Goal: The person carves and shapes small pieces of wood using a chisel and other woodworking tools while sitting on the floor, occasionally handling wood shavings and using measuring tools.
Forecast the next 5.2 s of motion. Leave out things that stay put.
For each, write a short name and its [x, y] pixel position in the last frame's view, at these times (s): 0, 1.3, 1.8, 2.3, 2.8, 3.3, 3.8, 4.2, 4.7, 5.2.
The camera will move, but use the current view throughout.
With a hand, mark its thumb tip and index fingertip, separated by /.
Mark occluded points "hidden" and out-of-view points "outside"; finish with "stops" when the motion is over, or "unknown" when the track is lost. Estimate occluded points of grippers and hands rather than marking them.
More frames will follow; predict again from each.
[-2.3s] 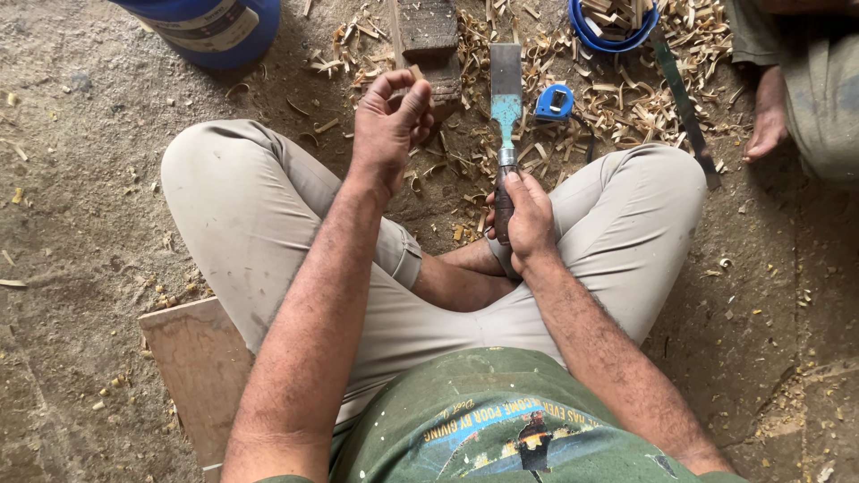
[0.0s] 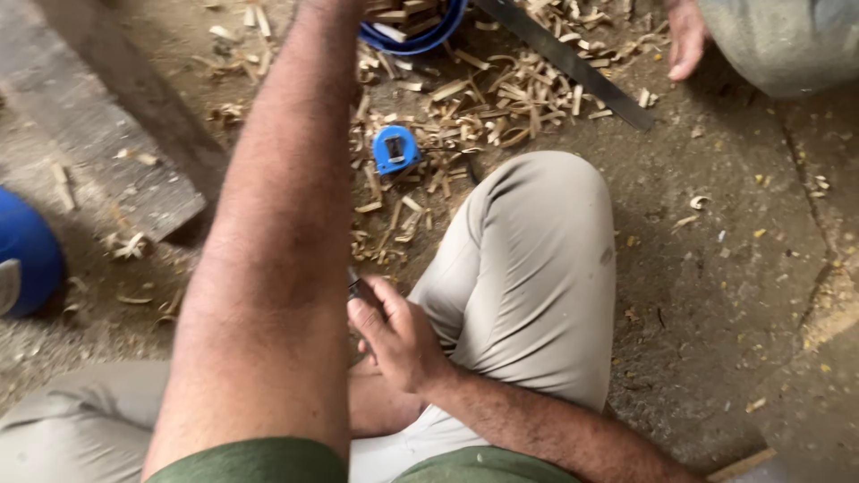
wide chisel with teal neck and dark handle: [354, 280] [327, 237] [327, 243] [320, 247] [310, 260] [326, 315] [324, 313] [323, 313] [307, 300] [288, 272]
small wooden peg: hidden [160, 247] [156, 269] [169, 244] [164, 245] [157, 270] stops
left hand: outside [207, 216]/[188, 216] [158, 226]/[169, 206] [201, 220]/[198, 221] [206, 220]/[212, 231] [246, 251]/[264, 253] [243, 249]/[267, 245] [248, 247]/[272, 244] [284, 281]/[315, 277] [261, 250]/[294, 249]
right hand: [353, 306]/[347, 291] [348, 274]/[348, 269] [351, 277]/[347, 273] [345, 284]/[341, 279] [330, 312]/[335, 288] [358, 373]/[353, 324] [359, 368]/[355, 319] [355, 370]/[352, 321] [344, 366]/[340, 320] [321, 336]/[323, 290]

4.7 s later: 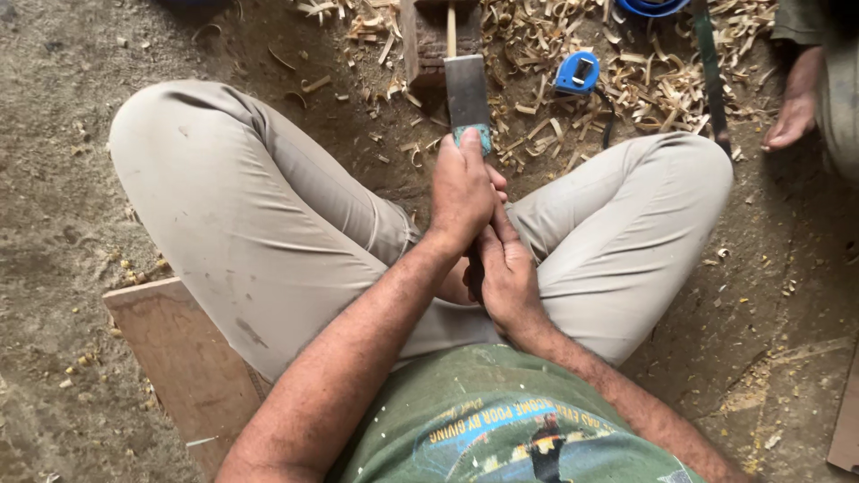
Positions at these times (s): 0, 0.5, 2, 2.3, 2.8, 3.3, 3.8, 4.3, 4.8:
wide chisel with teal neck and dark handle: [474, 158] [468, 127] [553, 161] [551, 162] [553, 120] [543, 126] [484, 176] [465, 181] [461, 159]
small wooden peg: [451, 32] [451, 32] [520, 186] [535, 196] [522, 179] [440, 43] stops
left hand: [470, 130]/[480, 146] [467, 92]/[474, 113] [514, 187]/[512, 170] [507, 181]/[506, 172] [506, 172]/[501, 168] [434, 60]/[424, 60] [443, 91]/[431, 106] [456, 108]/[450, 122] [458, 129]/[472, 154]
right hand: [485, 229]/[486, 193] [472, 195]/[477, 161] [516, 220]/[517, 193] [525, 209]/[518, 196] [512, 184]/[506, 178] [509, 189]/[520, 155] [499, 231]/[500, 190] [481, 240]/[484, 198] [476, 222]/[479, 183]

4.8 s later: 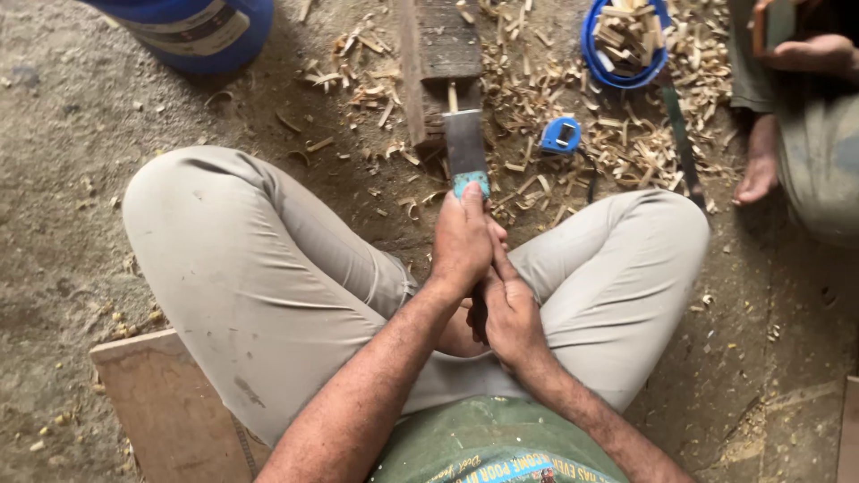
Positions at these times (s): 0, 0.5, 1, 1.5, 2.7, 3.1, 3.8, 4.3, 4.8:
wide chisel with teal neck and dark handle: [474, 209] [464, 187] [524, 204] [495, 190] [525, 198] [487, 233] [488, 233] [480, 196] [470, 183]
small wooden peg: [452, 98] [452, 98] [452, 98] [454, 94] [460, 96] [467, 110] [467, 110] [467, 110] hidden
left hand: [471, 183]/[484, 205] [465, 154]/[474, 176] [455, 133]/[450, 143] [449, 110]/[432, 110] [459, 103]/[431, 115] [479, 164]/[458, 180] [489, 178]/[472, 192] [479, 168]/[470, 182] [467, 150]/[460, 172]
right hand: [489, 270]/[490, 232] [472, 236]/[472, 205] [545, 250]/[538, 214] [490, 242]/[511, 202] [528, 263]/[532, 224] [501, 298]/[507, 251] [502, 293]/[506, 248] [491, 264]/[498, 218] [480, 248]/[489, 207]

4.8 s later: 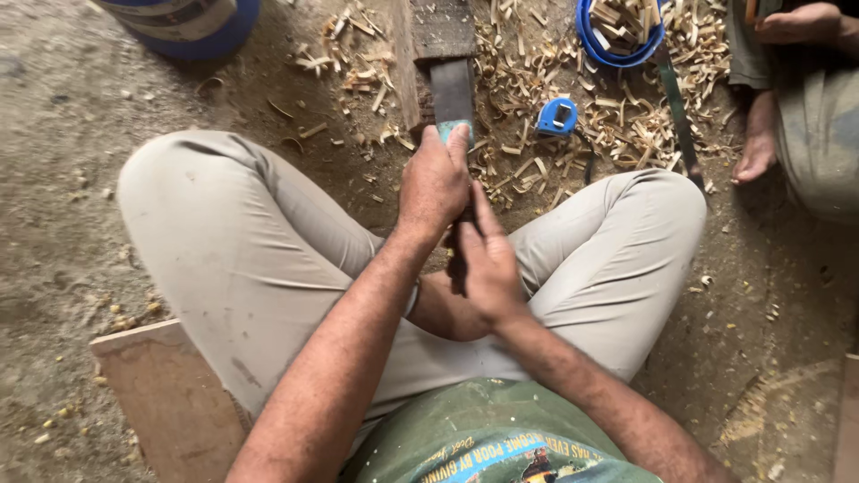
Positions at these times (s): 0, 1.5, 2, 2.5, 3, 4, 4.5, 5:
wide chisel with teal neck and dark handle: [458, 161] [523, 169] [526, 172] [554, 162] [539, 157] [473, 210] [464, 192] [455, 148]
small wooden peg: hidden [520, 219] [515, 229] [533, 249] [447, 71] stops
left hand: [454, 127]/[448, 150] [483, 196]/[483, 192] [484, 203]/[485, 207] [505, 248]/[504, 252] [433, 84]/[424, 89] [460, 148]/[453, 167] [467, 177]/[458, 186] [458, 130]/[445, 149]
right hand: [468, 227]/[478, 186] [517, 227]/[499, 228] [518, 229]/[499, 224] [526, 218]/[517, 212] [512, 222]/[538, 191] [498, 272]/[493, 230] [490, 258]/[488, 219] [476, 215]/[475, 179]

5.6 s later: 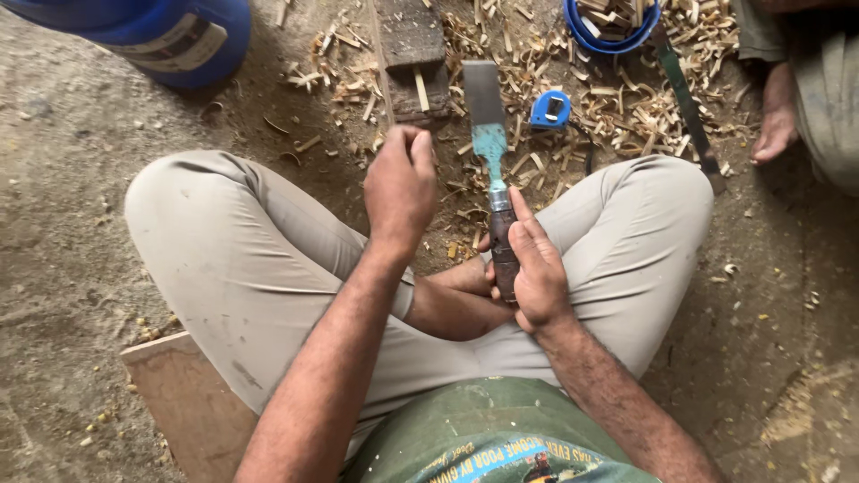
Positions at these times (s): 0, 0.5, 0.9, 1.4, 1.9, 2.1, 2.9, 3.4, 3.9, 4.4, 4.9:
wide chisel with teal neck and dark handle: [495, 172] [475, 209] [455, 209] [443, 177] [525, 175] [507, 180] [497, 193] [459, 203] [451, 173] [512, 176] [507, 176]
small wooden peg: [421, 90] [421, 90] [421, 90] [428, 97] [433, 103] [429, 89] [427, 99] [427, 99] [425, 93] [422, 87] [454, 88]
left hand: [427, 134]/[425, 145] [424, 110]/[371, 100] [452, 131]/[374, 96] [443, 85]/[373, 66] [423, 85]/[404, 89] [429, 97]/[409, 85] [418, 86]/[391, 88] [466, 129]/[372, 93] [451, 82]/[368, 49] [430, 89]/[401, 85] [446, 107]/[448, 96]
right hand: [522, 226]/[516, 193] [502, 266]/[497, 226] [484, 265]/[477, 227] [468, 229]/[468, 192] [545, 228]/[539, 192] [530, 227]/[523, 195] [517, 245]/[513, 207] [485, 257]/[482, 219] [469, 218]/[468, 182] [532, 219]/[527, 189] [529, 219]/[521, 190]

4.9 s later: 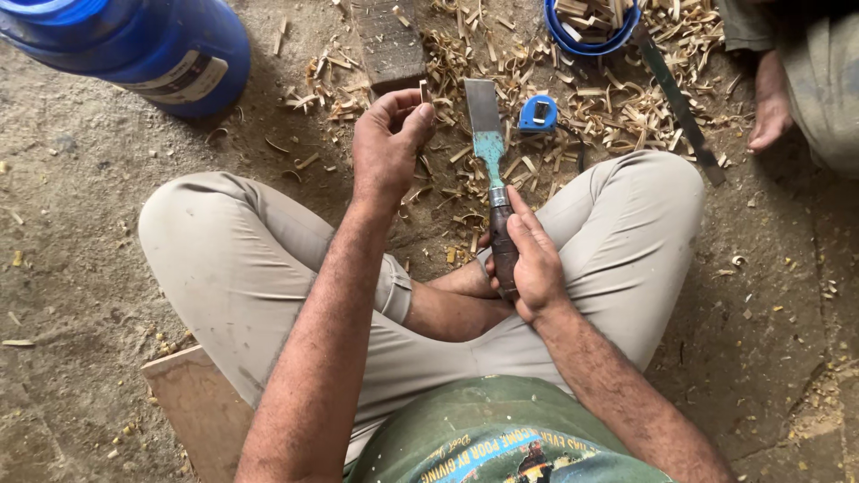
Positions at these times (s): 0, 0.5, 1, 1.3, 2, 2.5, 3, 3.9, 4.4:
wide chisel with teal neck and dark handle: [494, 176] [495, 178] [457, 209] [442, 214] [434, 177] [477, 192] [484, 191] [442, 213] [433, 183]
small wooden peg: [424, 94] [397, 104] [385, 100] [385, 100] [385, 100] [399, 106] [404, 106] [407, 96] [407, 96]
left hand: [427, 113]/[428, 103] [411, 117]/[393, 118] [422, 122]/[356, 109] [438, 136]/[363, 115] [436, 89]/[357, 73] [390, 110]/[380, 103] [402, 110]/[394, 119] [440, 135]/[364, 106] [438, 105]/[359, 73]
right hand: [517, 217]/[511, 189] [518, 217]/[511, 190] [478, 264]/[478, 223] [464, 266]/[463, 227] [452, 222]/[457, 187] [496, 241]/[498, 208] [501, 234]/[501, 203] [463, 266]/[465, 226] [448, 241]/[456, 202]

